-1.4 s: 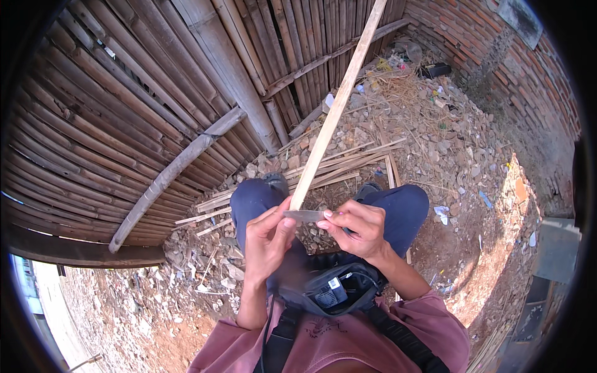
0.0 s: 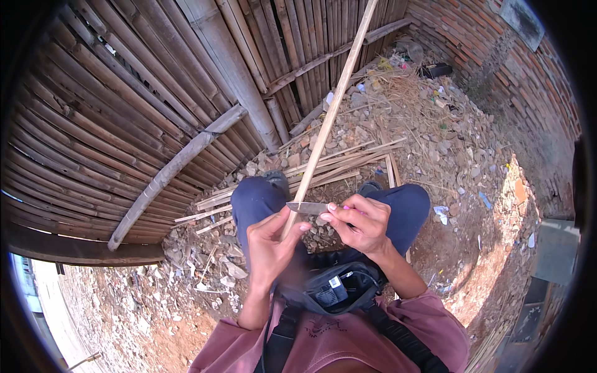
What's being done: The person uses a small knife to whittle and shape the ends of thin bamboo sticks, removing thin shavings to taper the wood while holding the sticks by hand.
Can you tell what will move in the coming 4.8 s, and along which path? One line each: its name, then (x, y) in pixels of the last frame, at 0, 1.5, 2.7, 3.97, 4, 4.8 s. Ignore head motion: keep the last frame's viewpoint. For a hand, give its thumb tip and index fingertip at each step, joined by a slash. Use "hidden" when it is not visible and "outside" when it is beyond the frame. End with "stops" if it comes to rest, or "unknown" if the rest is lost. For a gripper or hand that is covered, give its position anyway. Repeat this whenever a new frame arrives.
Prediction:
long thin bamboo stick: (322, 138) (320, 147) (321, 149) (322, 161) (322, 161) (325, 150)
small knife with pink handle: (326, 209) (325, 221) (326, 217) (325, 215) (325, 215) (320, 220)
left hand: (307, 222)/(296, 205) (291, 222)/(299, 201) (299, 217)/(298, 201) (301, 215)/(290, 230) (301, 215)/(290, 231) (298, 217)/(298, 220)

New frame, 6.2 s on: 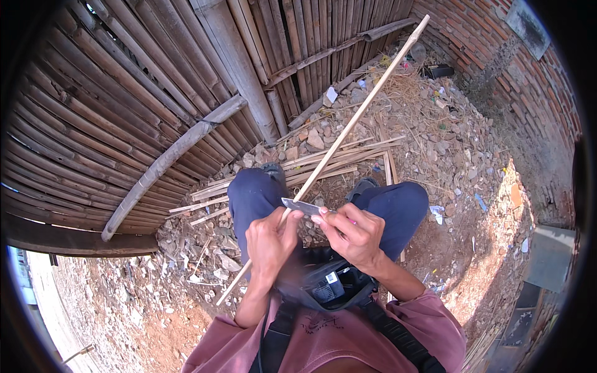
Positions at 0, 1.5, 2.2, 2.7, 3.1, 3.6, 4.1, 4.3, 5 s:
long thin bamboo stick: (320, 166) (295, 148) (328, 142) (325, 143) (328, 144) (324, 143) (316, 144) (316, 147) (312, 164)
small knife with pink handle: (319, 211) (358, 168) (320, 211) (321, 213) (319, 216) (320, 216) (323, 207) (324, 205) (352, 157)
left hand: (298, 210)/(289, 222) (288, 217)/(285, 220) (285, 212)/(294, 227) (288, 212)/(303, 207) (287, 214)/(297, 209) (287, 210)/(297, 222) (297, 214)/(299, 211) (297, 213)/(294, 203) (297, 220)/(296, 214)
right hand: (318, 219)/(323, 213) (358, 173)/(363, 173) (318, 216)/(325, 211) (319, 219)/(326, 214) (317, 221)/(325, 218) (317, 223)/(325, 216) (319, 215)/(326, 205) (319, 213)/(326, 203) (348, 161)/(356, 159)

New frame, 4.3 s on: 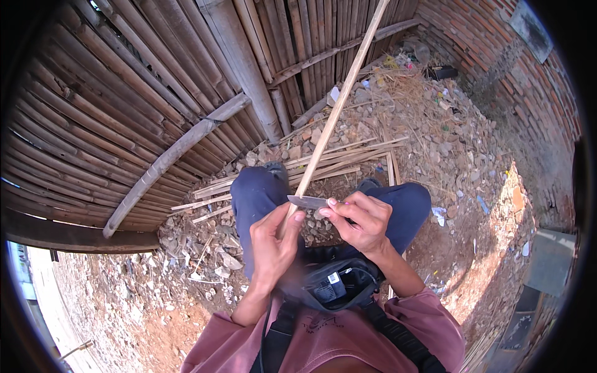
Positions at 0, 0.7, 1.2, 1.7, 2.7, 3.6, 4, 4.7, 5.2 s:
long thin bamboo stick: (320, 146) (316, 163) (314, 161) (317, 168) (310, 152) (303, 164) (290, 157) (271, 149) (299, 168)
small knife with pink handle: (327, 204) (356, 157) (341, 152) (342, 159) (344, 170) (304, 184) (297, 168) (292, 126) (363, 46)
left hand: (300, 212)/(297, 203) (300, 219)/(299, 213) (298, 220)/(293, 212) (288, 239)/(287, 234) (293, 215)/(294, 198) (292, 200)/(295, 200) (285, 188)/(283, 195) (268, 177)/(268, 185) (284, 195)/(284, 204)
right hand: (323, 212)/(329, 203) (352, 161)/(360, 159) (340, 157)/(348, 155) (409, 98)/(409, 104) (352, 178)/(349, 155) (308, 182)/(310, 181) (302, 166)/(305, 168) (298, 126)/(300, 127) (359, 54)/(362, 59)

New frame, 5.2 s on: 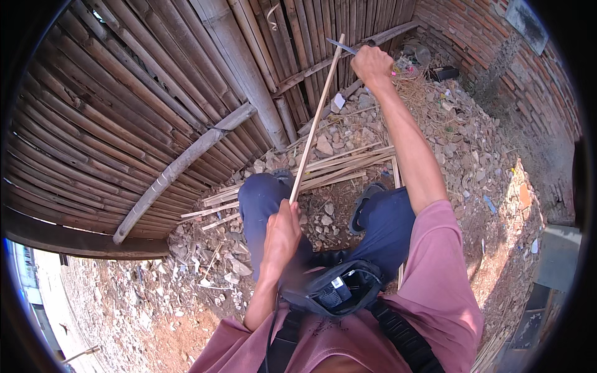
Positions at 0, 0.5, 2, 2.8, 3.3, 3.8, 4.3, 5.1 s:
long thin bamboo stick: (299, 175) (300, 156) (286, 141) stops
small knife with pink handle: (355, 52) (353, 83) (289, 174) (287, 175) (288, 175) (290, 169) (289, 172) (293, 165)
left hand: (286, 202)/(286, 210) (285, 202)/(293, 215) (277, 177)/(292, 183) (272, 178)/(285, 171) (272, 173)/(289, 189) (273, 168)/(288, 194) (266, 170)/(287, 183) (271, 167)/(287, 190)
right hand: (353, 60)/(356, 65) (340, 81)/(320, 89) (290, 182)/(299, 174) (290, 181)/(295, 177) (291, 181)/(297, 180) (292, 177)/(297, 173) (293, 178)/(298, 175) (296, 171)/(299, 167)

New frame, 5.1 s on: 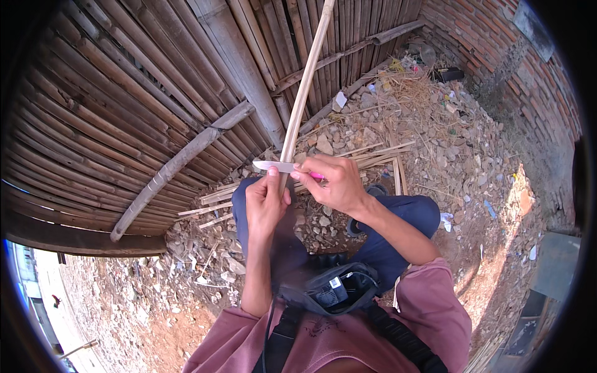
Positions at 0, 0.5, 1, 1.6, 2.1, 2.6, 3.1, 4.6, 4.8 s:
long thin bamboo stick: (290, 142) (291, 143) (293, 145) (296, 146) (296, 150) (291, 156) (298, 174) (340, 164) (356, 166)
small knife with pink handle: (295, 169) (294, 170) (298, 168) (298, 168) (298, 165) (299, 163) (351, 102) (399, 102) (421, 100)
left hand: (272, 169)/(288, 193) (272, 171)/(289, 194) (273, 170)/(295, 186) (279, 173)/(295, 192) (282, 169)/(292, 186) (288, 173)/(291, 181) (287, 195)/(291, 199) (287, 267)/(281, 233) (283, 269)/(282, 251)
right hand: (297, 175)/(301, 171) (297, 177)/(302, 174) (300, 176)/(304, 172) (298, 175)/(306, 171) (298, 173)/(307, 171) (298, 169)/(306, 166) (347, 107)/(355, 114) (384, 93)/(370, 93) (412, 86)/(398, 82)

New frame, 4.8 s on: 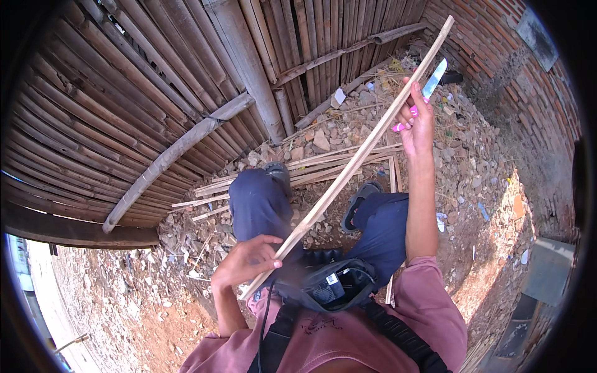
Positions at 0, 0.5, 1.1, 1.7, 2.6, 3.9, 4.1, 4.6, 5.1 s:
long thin bamboo stick: (357, 160) (352, 155) (289, 129) (284, 129) (298, 137) (326, 163) (326, 169) (319, 173) (319, 164)
small knife with pink handle: (424, 99) (434, 96) (322, 158) (306, 132) (336, 121) (330, 172) (326, 177) stops
left hand: (279, 264)/(279, 244) (273, 230)/(287, 240) (266, 206)/(267, 199) (274, 207)/(267, 187) (194, 212)/(180, 201) (195, 204)/(232, 184) (195, 225)/(232, 200) (190, 228)/(227, 206) (196, 198)/(235, 186)
right hand: (415, 85)/(401, 80) (427, 80)/(414, 73) (321, 165)/(325, 143) (307, 143)/(307, 132) (332, 118)/(331, 127) (327, 177)/(330, 180) (325, 182)/(326, 183) stops

